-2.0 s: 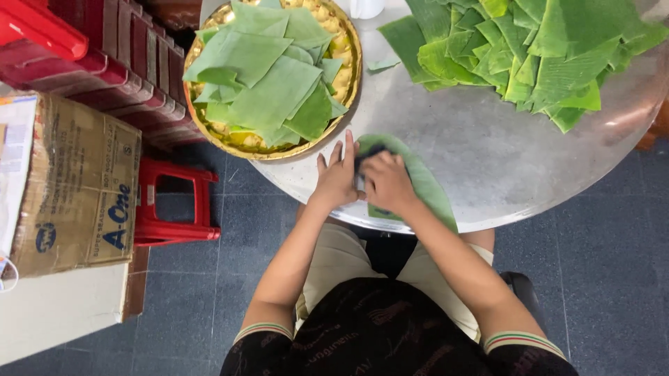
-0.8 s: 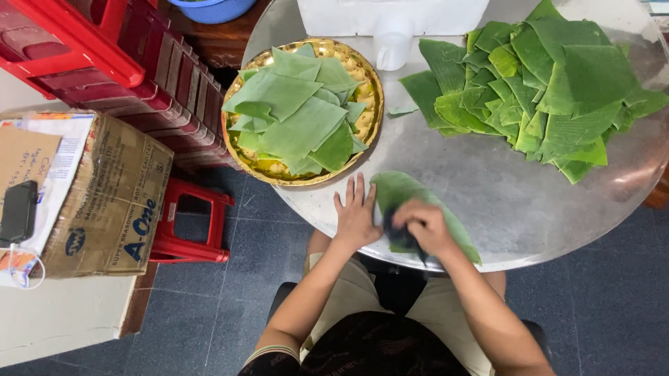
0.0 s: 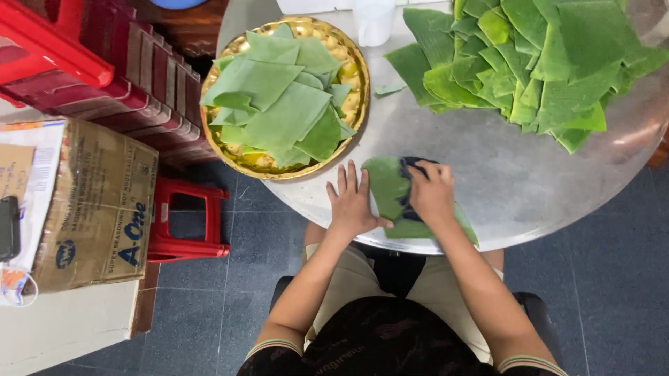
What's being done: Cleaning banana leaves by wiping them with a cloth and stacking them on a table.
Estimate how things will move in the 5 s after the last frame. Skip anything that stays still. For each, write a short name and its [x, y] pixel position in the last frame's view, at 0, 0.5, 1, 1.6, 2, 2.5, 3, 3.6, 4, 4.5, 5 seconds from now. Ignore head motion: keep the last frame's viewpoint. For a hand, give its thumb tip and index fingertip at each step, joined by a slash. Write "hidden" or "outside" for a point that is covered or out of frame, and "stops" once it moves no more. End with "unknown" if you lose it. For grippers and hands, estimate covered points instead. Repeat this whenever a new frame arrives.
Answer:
dark blue cloth: [413, 183] [380, 179] [395, 175] [391, 184] [457, 228] [387, 187] [448, 206] [438, 198] [441, 186] [464, 214] [399, 179]
right hand: [415, 180]/[410, 171] [388, 179]/[378, 164] [396, 179]/[387, 164] [396, 189]/[387, 173] [457, 225]/[449, 228] [395, 193]/[383, 181] [458, 202]/[453, 186] [396, 175]/[400, 174] [413, 187]/[418, 186] [459, 190]/[460, 186] [383, 177]/[379, 169]

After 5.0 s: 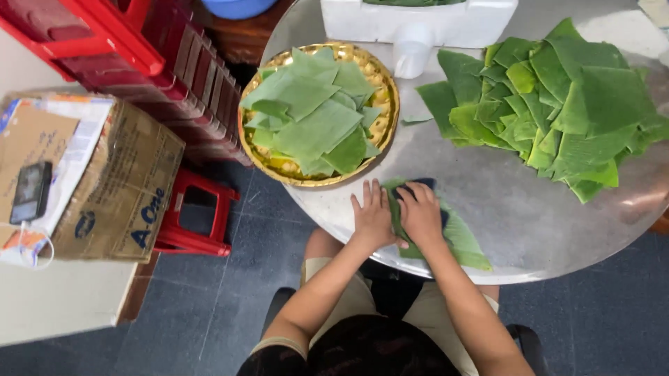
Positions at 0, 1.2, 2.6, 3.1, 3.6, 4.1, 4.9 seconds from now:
dark blue cloth: [416, 203] [428, 218] [501, 237] [501, 235] [503, 248] [397, 209] [407, 228]
rounded triangular banana leaf piece: [436, 230] [438, 229] [340, 122] stops
four-sided banana leaf piece: [439, 107] [439, 107] [439, 107] [433, 110] [423, 223] [431, 220] [427, 213]
left hand: [403, 247]/[383, 191] [393, 207]/[386, 184] [435, 149]/[431, 140] [447, 147]/[448, 148] [377, 231]/[385, 225] [382, 234]/[368, 197] [380, 223]/[389, 218]
right hand: [401, 198]/[399, 190] [400, 218]/[399, 206] [518, 221]/[518, 212] [520, 219]/[518, 212] [532, 231]/[521, 236] [386, 222]/[381, 214] [387, 243]/[383, 236]

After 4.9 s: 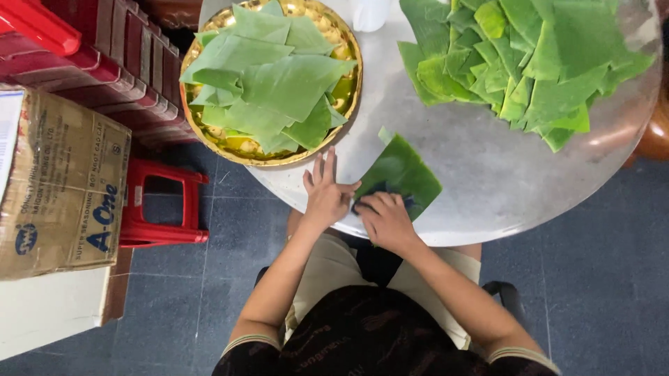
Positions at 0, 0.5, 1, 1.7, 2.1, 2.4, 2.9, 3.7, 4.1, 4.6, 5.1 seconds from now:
dark blue cloth: [380, 198] [393, 213] [433, 175] [564, 257] [411, 206] [367, 184] [367, 183] [387, 224] [409, 244] [371, 184] [377, 176]
four-sided banana leaf piece: [399, 181] [401, 185] [390, 191] [406, 210] [387, 204] [411, 206] [410, 205] [405, 201] [397, 199] [410, 205] [408, 192]
left hand: [353, 197]/[361, 190] [378, 238]/[356, 185] [379, 241]/[370, 203] [377, 199]/[383, 197] [353, 185]/[349, 170] [359, 204]/[354, 171] [363, 206]/[354, 172] [357, 195]/[355, 173] [369, 212]/[347, 176] [370, 225]/[356, 180] [369, 214]/[352, 168]
right hand: [362, 216]/[357, 210] [371, 214]/[367, 204] [421, 151]/[424, 145] [614, 244]/[576, 226] [400, 192]/[402, 182] [359, 182]/[358, 174] [359, 173]/[366, 168] [369, 225]/[367, 222] [391, 230]/[387, 222] [362, 184]/[359, 173] [365, 173]/[365, 166]

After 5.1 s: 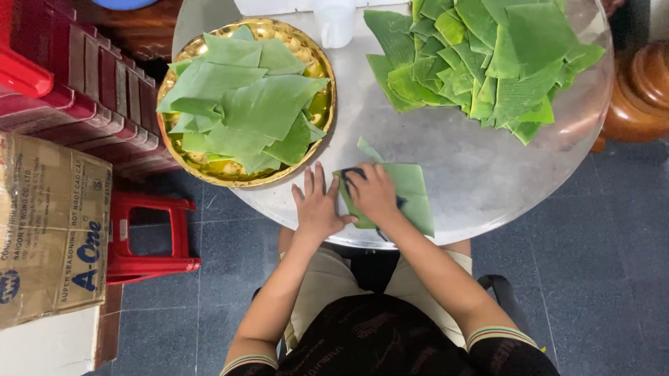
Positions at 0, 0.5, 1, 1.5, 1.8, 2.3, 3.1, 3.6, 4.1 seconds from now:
dark blue cloth: [361, 185] [369, 175] [426, 180] [378, 207] [428, 213] [462, 215] [460, 210] stops
four-sided banana leaf piece: [392, 197] [385, 199] [382, 197] [384, 196] [383, 190] [389, 196] [264, 101] stops
left hand: [356, 223]/[335, 179] [355, 223]/[336, 180] [354, 223]/[337, 179] [349, 227]/[337, 180] [345, 197]/[339, 179] [353, 178]/[356, 175] [389, 126]/[384, 109] [409, 104]/[412, 101] [419, 100]/[424, 100]
right hand: [349, 183]/[348, 176] [364, 178]/[363, 167] [424, 177]/[423, 168] [371, 210]/[369, 198] [422, 214]/[422, 204] [463, 201]/[464, 195] stops

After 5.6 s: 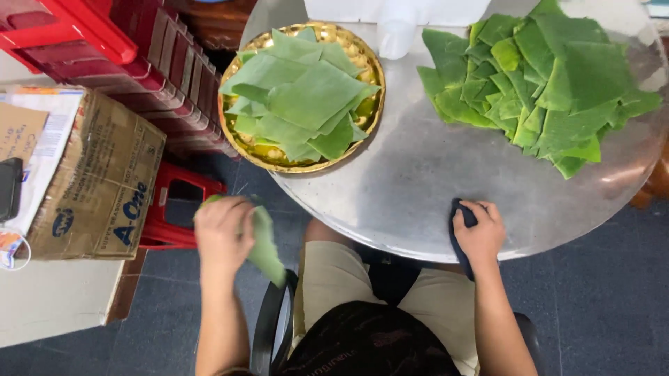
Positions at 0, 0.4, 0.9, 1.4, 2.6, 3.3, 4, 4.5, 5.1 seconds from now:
dark blue cloth: [462, 225] [464, 225] [462, 214] [395, 226] [414, 136] [392, 182] [393, 200] [385, 241] [379, 173]
long curved banana leaf piece: [261, 242] [407, 203] [409, 181] [411, 189] [408, 210] [407, 216] [407, 213] [410, 207] [415, 215]
left hand: [251, 209]/[254, 213] [416, 165]/[427, 158] [364, 229]/[359, 218] [374, 227]/[369, 212] [378, 243]/[377, 225] [369, 174]/[385, 154] [372, 174]/[390, 141] [384, 175]/[393, 158] [361, 188]/[365, 170]
right hand: [462, 208]/[463, 203] [466, 207]/[468, 200] [458, 198]/[464, 192] [375, 205]/[374, 198] [411, 106]/[417, 104] [391, 163]/[392, 151] [388, 185]/[386, 181] [375, 256]/[381, 259] [372, 174]/[368, 164]

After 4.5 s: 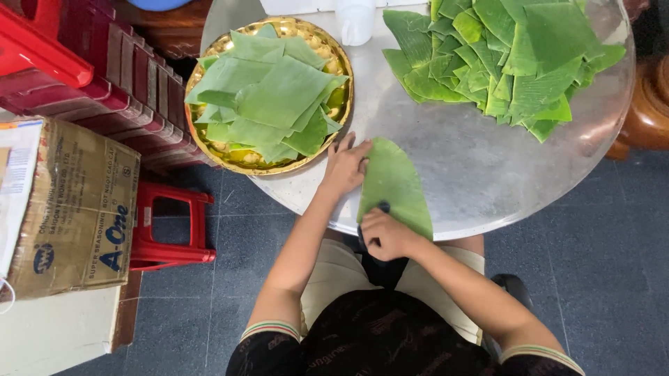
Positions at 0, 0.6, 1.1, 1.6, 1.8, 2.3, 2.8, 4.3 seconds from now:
dark blue cloth: [374, 228] [360, 162] [393, 180] [369, 159] [359, 159] [428, 206] [373, 198] [474, 194]
long curved banana leaf piece: [395, 191] [401, 198] [380, 194] [392, 200] [399, 200] [385, 193] [394, 191] [392, 193]
left hand: [365, 163]/[372, 144] [344, 179]/[346, 160] [340, 179]/[346, 159] [339, 181]/[346, 161] [338, 184]/[345, 161] [341, 176]/[347, 162] [342, 176]/[346, 160] [376, 230]/[376, 225]
right hand: [367, 244]/[373, 247] [352, 164]/[347, 154] [388, 177]/[384, 169] [364, 165]/[361, 158] [353, 163]/[353, 156] [424, 208]/[422, 200] [368, 206]/[364, 197] [485, 178]/[487, 167]

